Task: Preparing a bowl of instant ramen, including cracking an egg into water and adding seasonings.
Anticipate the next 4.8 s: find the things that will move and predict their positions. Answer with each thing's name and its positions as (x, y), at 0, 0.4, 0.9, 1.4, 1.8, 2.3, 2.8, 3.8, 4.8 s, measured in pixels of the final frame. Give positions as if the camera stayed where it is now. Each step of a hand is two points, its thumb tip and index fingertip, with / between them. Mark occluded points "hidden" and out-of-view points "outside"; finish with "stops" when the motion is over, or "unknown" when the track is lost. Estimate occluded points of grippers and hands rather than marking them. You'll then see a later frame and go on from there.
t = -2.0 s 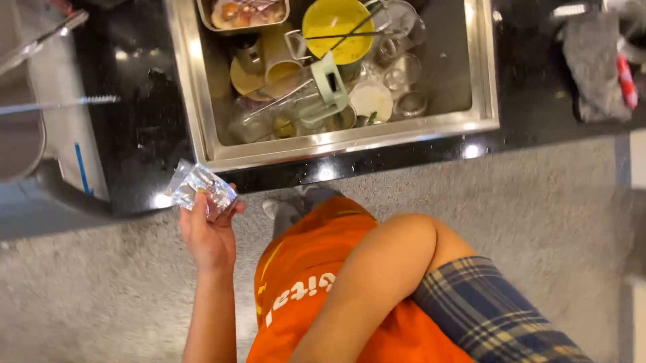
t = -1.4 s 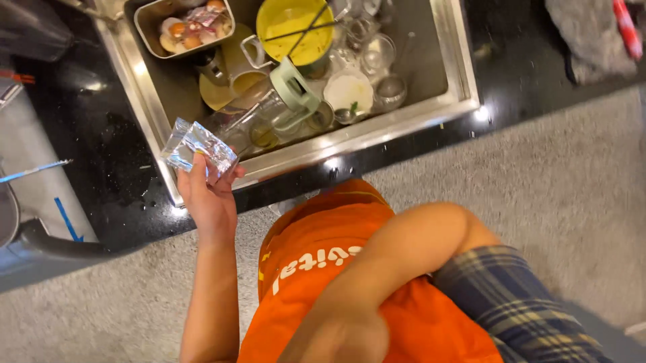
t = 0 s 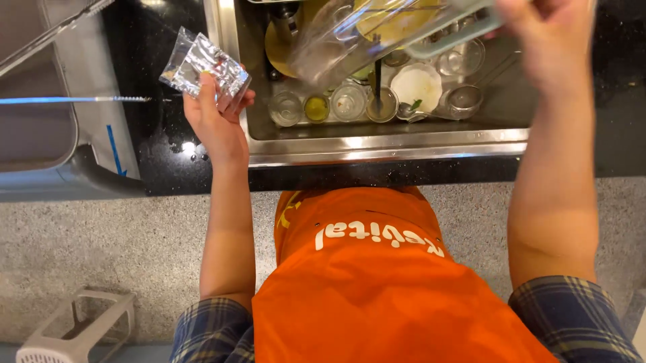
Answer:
foil seasoning packets: (207, 71) (232, 60) (248, 46) (254, 53) (283, 61) (352, 80) (445, 81) (542, 67) (234, 200)
clear plastic jug with green lid: (389, 30) (518, 31) (558, 39) (548, 45) (470, 58) (442, 97) (562, 56) stops
small steel pitcher: hidden hidden hidden hidden hidden hidden hidden outside (313, 121)
left hand: (204, 77)/(210, 65) (228, 66)/(233, 54) (243, 53)/(245, 45) (251, 57)/(250, 48) (276, 64)/(276, 56) (349, 83)/(351, 77) (442, 83)/(443, 82) (545, 63)/(539, 60) (229, 208)/(226, 183)
right hand: outside outside/(641, 42) (623, 64)/outside (587, 67)/(622, 43) (477, 87)/(499, 61) (416, 127)/(418, 104) (490, 124)/(493, 110) outside (359, 120)/(370, 138)

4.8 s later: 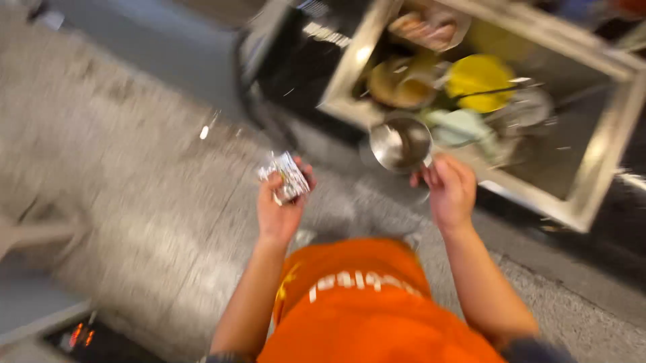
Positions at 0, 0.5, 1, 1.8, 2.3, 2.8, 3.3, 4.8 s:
foil seasoning packets: (286, 176) (88, 241) (20, 258) outside outside outside outside outside
small steel pitcher: (401, 144) (144, 163) (2, 130) outside outside outside outside outside
left hand: (280, 180)/(287, 160) (71, 234)/(73, 219) outside outside outside outside outside outside
right hand: (442, 160)/(439, 181) (189, 149)/(200, 164) (48, 115)/(61, 125) (12, 52)/(15, 59) outside outside outside outside

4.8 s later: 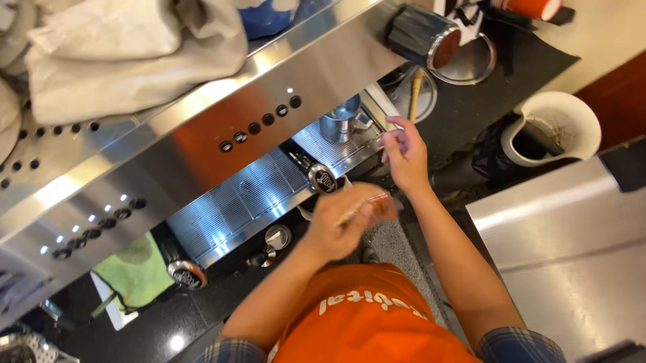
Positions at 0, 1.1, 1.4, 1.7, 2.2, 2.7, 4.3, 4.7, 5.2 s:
foil seasoning packets: (371, 208) (472, 298) (495, 326) outside outside outside outside outside outside
left hand: (370, 205)/(380, 196) (493, 281)/(472, 290) (507, 326)/(509, 332) outside outside outside unknown
right hand: (384, 138)/(390, 119) (476, 319)/(473, 308) outside outside outside outside outside outside outside

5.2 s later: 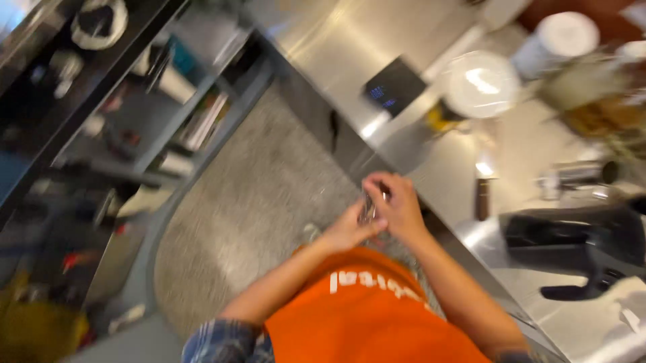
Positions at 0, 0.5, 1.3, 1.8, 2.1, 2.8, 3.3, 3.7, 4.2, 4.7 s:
foil seasoning packets: (376, 200) (286, 220) (294, 126) (325, 115) (321, 116) (320, 126) (334, 144) (317, 147) (291, 137) (285, 115)
small clear glass cup: (371, 214) (301, 230) (294, 135) (324, 121) (324, 120) (324, 128) (338, 146) (320, 150) (293, 140) (288, 117)
left hand: (380, 225)/(384, 202) (304, 221)/(306, 207) (290, 129)/(291, 114) (317, 105)/(321, 95) (313, 107)/(315, 98) (310, 111)/(312, 103) (322, 134)/(323, 123) (304, 135)/(310, 122) (279, 125)/(286, 115) (274, 105)/(280, 96)
right hand: (369, 188)/(370, 185) (275, 216)/(266, 213) (301, 129)/(297, 110) (337, 113)/(332, 90) (350, 81)/(346, 61) (383, 86)/(375, 69) (397, 95)/(397, 57) (373, 116)/(368, 96) (354, 114)/(351, 100) (347, 99)/(346, 85)

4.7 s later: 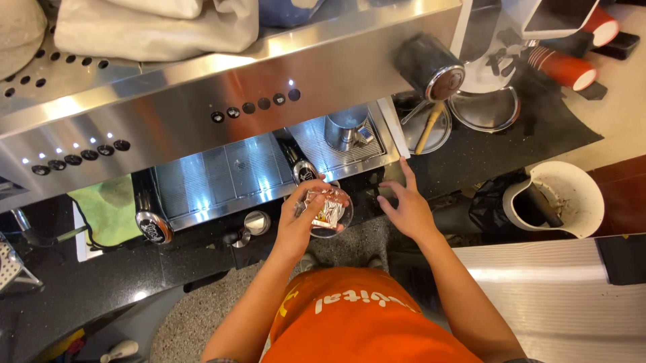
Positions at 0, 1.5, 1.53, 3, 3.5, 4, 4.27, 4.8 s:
foil seasoning packets: (326, 210) (315, 182) (312, 184) (272, 207) (241, 172) (261, 203) (323, 243) outside
small steel pitcher: (346, 128) (346, 128) (346, 128) (346, 128) (289, 115) (297, 166) (324, 218) outside
small clear glass cup: (328, 213) (319, 183) (315, 184) (275, 208) (243, 172) (259, 202) (323, 242) outside
left hand: (320, 198)/(327, 190) (309, 170)/(316, 162) (307, 171)/(313, 163) (271, 193)/(282, 186) (232, 156)/(245, 150) (264, 188)/(271, 181) (332, 232)/(339, 228) outside
right hand: (379, 202)/(381, 188) (361, 158)/(363, 127) (350, 161)/(353, 120) (330, 124)/(334, 118) (294, 100)/(293, 109) (366, 201)/(359, 208) (389, 313)/(378, 315) outside

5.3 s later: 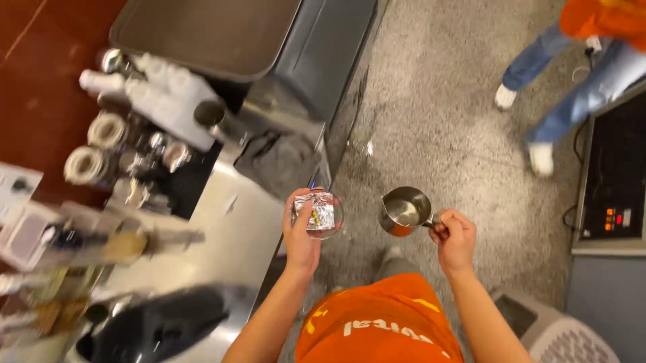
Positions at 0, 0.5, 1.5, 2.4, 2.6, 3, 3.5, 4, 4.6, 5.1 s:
foil seasoning packets: (317, 213) (294, 97) outside outside outside outside outside outside outside outside
small steel pitcher: (405, 211) (388, 80) outside outside outside outside outside outside outside outside
small clear glass cup: (319, 215) (294, 100) outside outside outside outside outside outside outside outside
left hand: (305, 204)/(306, 192) (284, 88)/(288, 81) outside outside outside outside outside outside outside outside
right hand: (444, 215)/(441, 227) (424, 91)/(419, 101) outside outside outside outside outside outside outside outside

